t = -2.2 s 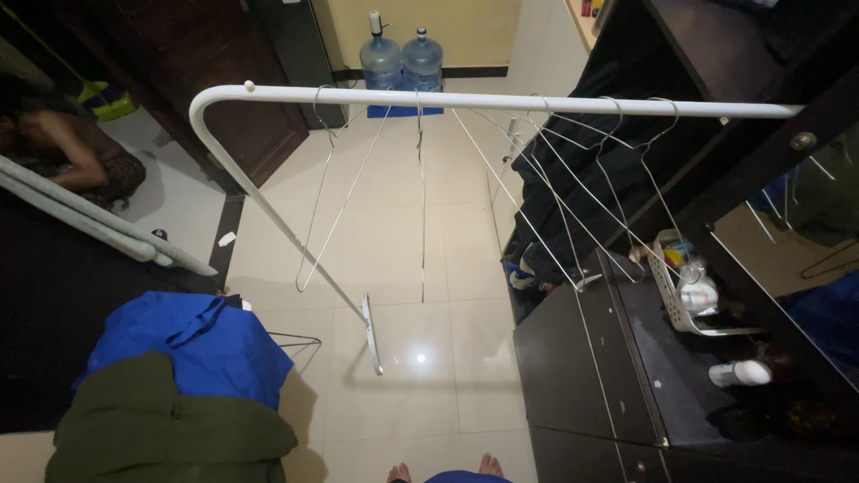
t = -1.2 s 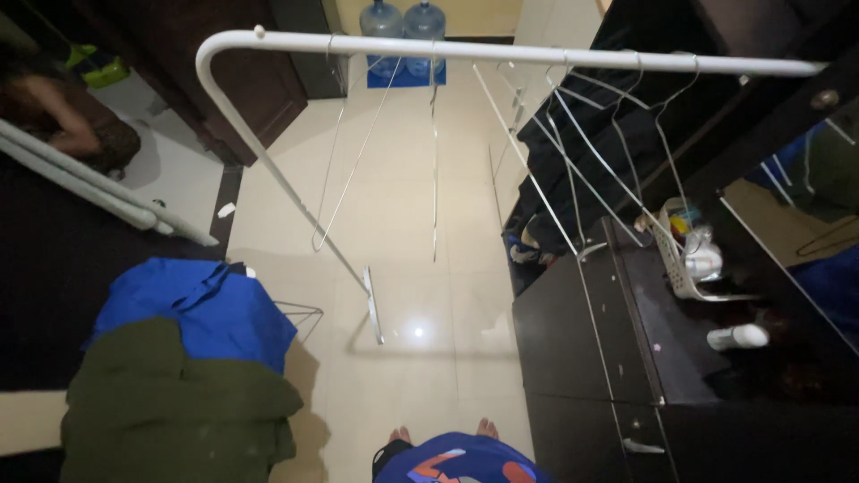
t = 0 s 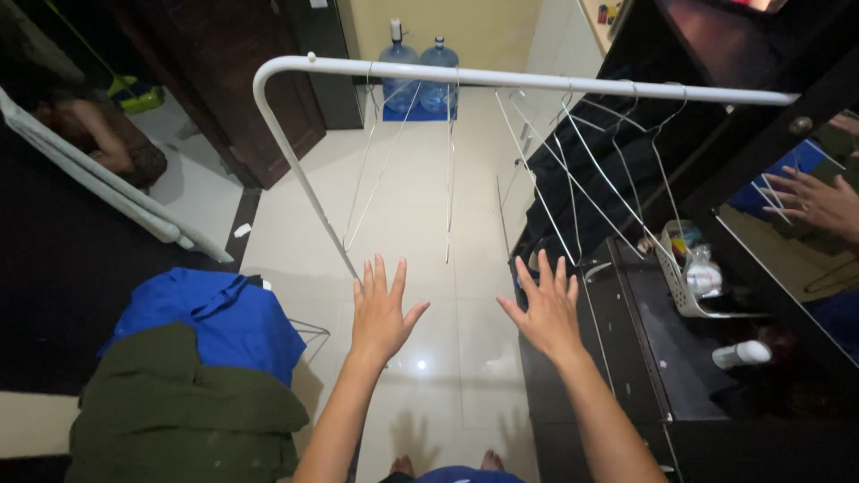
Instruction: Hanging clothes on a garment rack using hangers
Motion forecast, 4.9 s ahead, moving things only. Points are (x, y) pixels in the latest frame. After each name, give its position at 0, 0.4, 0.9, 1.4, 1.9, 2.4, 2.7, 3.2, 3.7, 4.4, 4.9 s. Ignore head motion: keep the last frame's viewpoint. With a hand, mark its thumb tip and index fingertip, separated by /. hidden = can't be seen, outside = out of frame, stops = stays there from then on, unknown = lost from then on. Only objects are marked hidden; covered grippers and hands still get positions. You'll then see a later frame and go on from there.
left hand: (429, 303)/(403, 261) (430, 309)/(402, 263) (428, 316)/(399, 267) (427, 314)/(399, 266) (427, 299)/(403, 253) (426, 278)/(403, 236) (425, 285)/(402, 242) (426, 294)/(402, 250) (432, 297)/(408, 253) (429, 295)/(413, 259) (362, 208)/(353, 202)
right hand: (498, 299)/(517, 261) (491, 303)/(510, 261) (491, 305)/(511, 263) (489, 304)/(509, 263) (484, 291)/(503, 252) (482, 269)/(501, 233) (477, 275)/(497, 238) (479, 285)/(499, 248) (485, 289)/(505, 252) (491, 285)/(503, 264) (478, 324)/(483, 335)

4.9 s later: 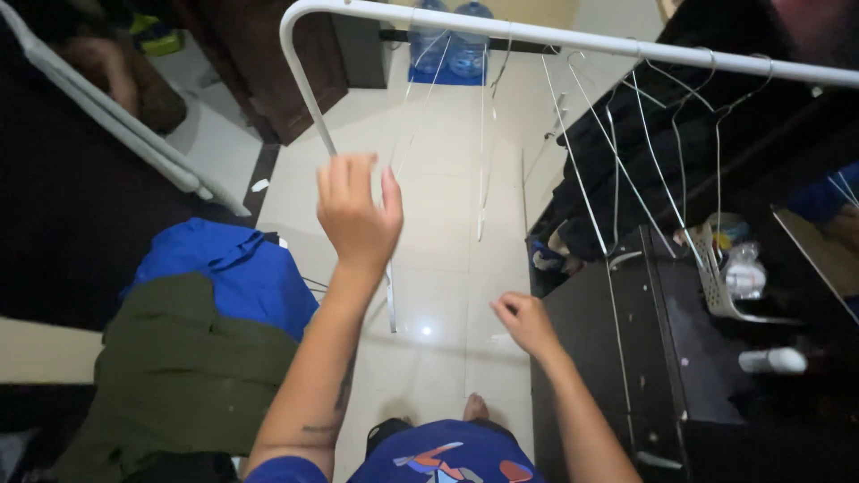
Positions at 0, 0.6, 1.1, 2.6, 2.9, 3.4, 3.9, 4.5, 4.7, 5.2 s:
olive green shirt: (188, 373) (188, 373) (188, 373) (188, 373) (202, 378) (233, 373) (181, 372) (63, 372) (102, 339) (36, 281)
wire hanger: (416, 94) (408, 85) (323, 252) (273, 313) (271, 315) (258, 312) (186, 306) (141, 302) (181, 287) (211, 237)
left hand: (386, 173)/(377, 165) (355, 164)/(364, 161) (302, 305)/(313, 295) (334, 370)/(339, 377) (150, 364)/(151, 364) (140, 370)/(140, 383) (66, 394)/(52, 398) (130, 308)/(124, 305) (202, 300)/(196, 281) (230, 255)/(175, 198)
right hand: (494, 301)/(497, 313) (460, 321)/(464, 326) (371, 320)/(369, 295) (303, 312)/(305, 316) (308, 304)/(308, 324) (300, 320)/(300, 338) (251, 292)/(253, 319) (210, 281)/(220, 307) (237, 280)/(246, 307) (270, 247)/(275, 278)

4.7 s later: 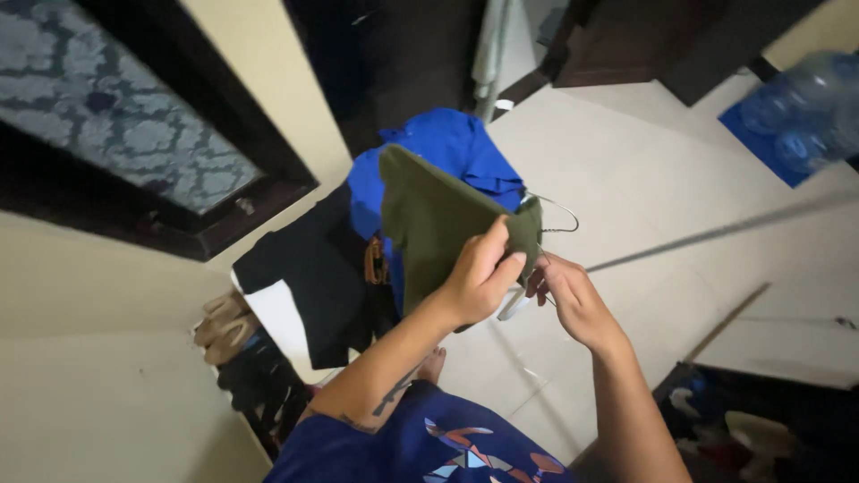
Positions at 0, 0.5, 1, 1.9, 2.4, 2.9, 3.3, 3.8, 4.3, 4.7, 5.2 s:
olive green shirt: (436, 225) (530, 209) (587, 327) (505, 267) (569, 289) (653, 316) (682, 339) (728, 379) (752, 399) (812, 467) outside
wire hanger: (534, 248) (641, 266) (608, 250) (548, 225) (599, 219) (697, 264) (728, 300) (773, 332) (785, 361) outside outside
left hand: (515, 254)/(523, 234) (622, 278)/(678, 222) (643, 241)/(659, 193) (543, 197)/(550, 186) (585, 211)/(596, 204) (634, 208)/(640, 203) (736, 284)/(763, 215) (858, 282)/outside outside outside outside
right hand: (552, 262)/(523, 279) (647, 294)/(601, 305) (649, 276)/(621, 264) (634, 226)/(640, 228) (639, 252)/(661, 233) (718, 277)/(694, 286) (750, 317)/(726, 326) (756, 334)/(750, 335) (758, 324)/(751, 325) (835, 418)/(800, 437) outside

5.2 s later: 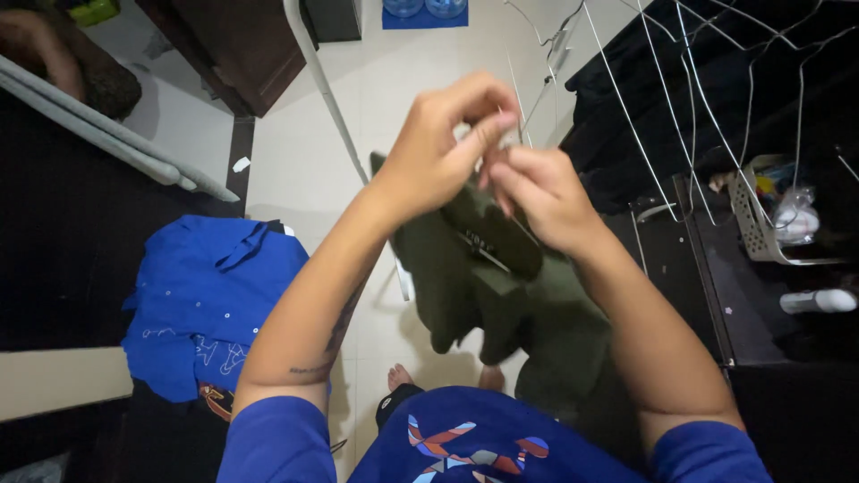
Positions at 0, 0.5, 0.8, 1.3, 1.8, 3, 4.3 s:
olive green shirt: (490, 282) (466, 210) (446, 197) (435, 215) (447, 209) (455, 185) (455, 185)
wire hanger: (494, 221) (455, 119) (447, 102) (454, 67) (457, 78) (458, 96) (458, 96)
wire hanger: (534, 87) (534, 87) (534, 87) (534, 87) (534, 87) (552, 101) (508, 313)
left hand: (513, 120)/(513, 126) (470, 12)/outside outside outside outside/(460, 7) (447, 68)/(446, 46) (488, 302)/(483, 310)
right hand: (494, 166)/(486, 191) (459, 34)/(443, 62) (454, 15)/(442, 32) outside/(427, 11) outside/(434, 9) (571, 116)/(551, 134) (529, 319)/(525, 332)

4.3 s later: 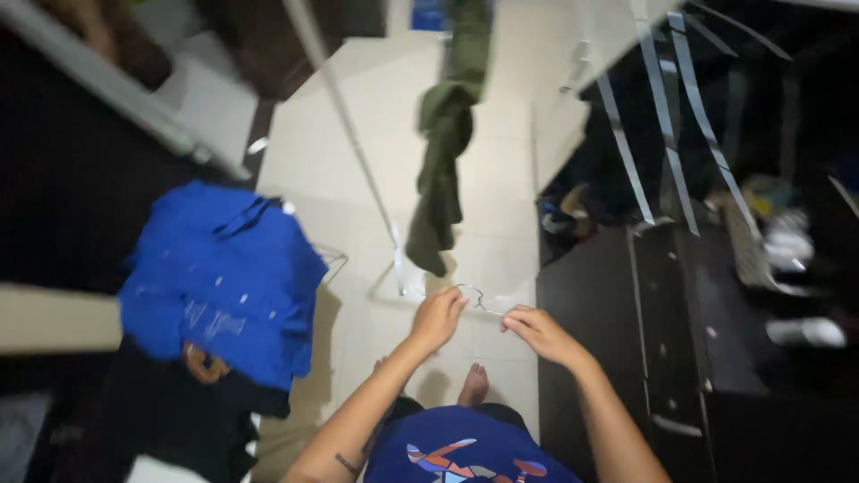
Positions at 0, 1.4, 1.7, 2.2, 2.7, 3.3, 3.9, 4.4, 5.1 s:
blue button-up shirt: (221, 282) (228, 270) (227, 273) (234, 277) (245, 285) (166, 302) (120, 281) (235, 300) (251, 302)
wire hanger: (483, 309) (282, 281) (282, 265) (301, 271) (286, 268) (227, 250) (302, 243) (254, 243) (172, 291)
left hand: (467, 297)/(462, 305) (280, 322)/(277, 318) (310, 355)/(310, 352) (211, 296)/(212, 300) (161, 281)/(165, 285) (98, 255)/(96, 246) (247, 252)/(230, 217) (200, 249)/(204, 235) (163, 285)/(161, 278)
right hand: (503, 317)/(499, 330) (258, 271)/(265, 290) (299, 262)/(295, 281) (324, 270)/(321, 288) (316, 265)/(311, 284) (271, 234)/(274, 258) (320, 247)/(318, 275) (349, 230)/(345, 223) (301, 260)/(298, 253)

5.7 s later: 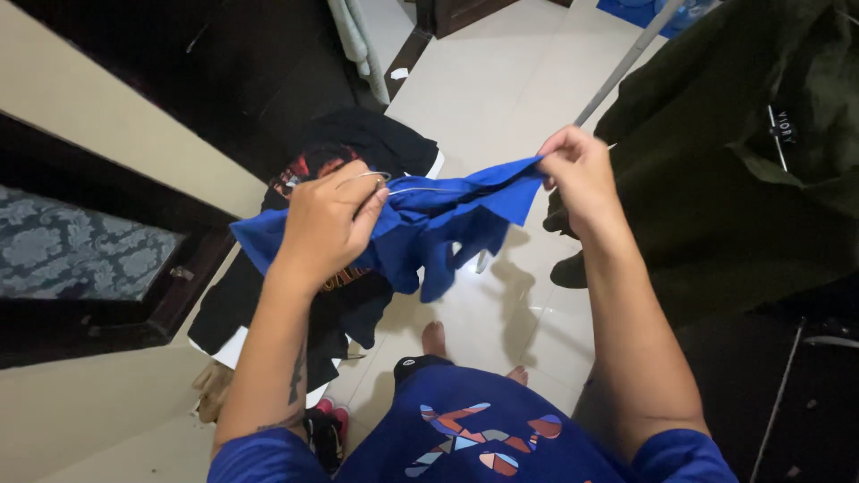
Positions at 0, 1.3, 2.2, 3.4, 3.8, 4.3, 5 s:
blue button-up shirt: (416, 228) (493, 240) (701, 392) (737, 371) (780, 284) (739, 245) (743, 251)
wire hanger: (396, 195) (524, 204) (729, 397) (796, 349) outside outside outside
left hand: (385, 193)/(379, 195) (481, 177)/(481, 174) (729, 413)/(735, 397) (754, 273)/(724, 191) outside outside outside
right hand: (538, 160)/(536, 151) (536, 192)/(528, 204) (747, 408)/(729, 427) (827, 357)/(803, 363) outside outside outside

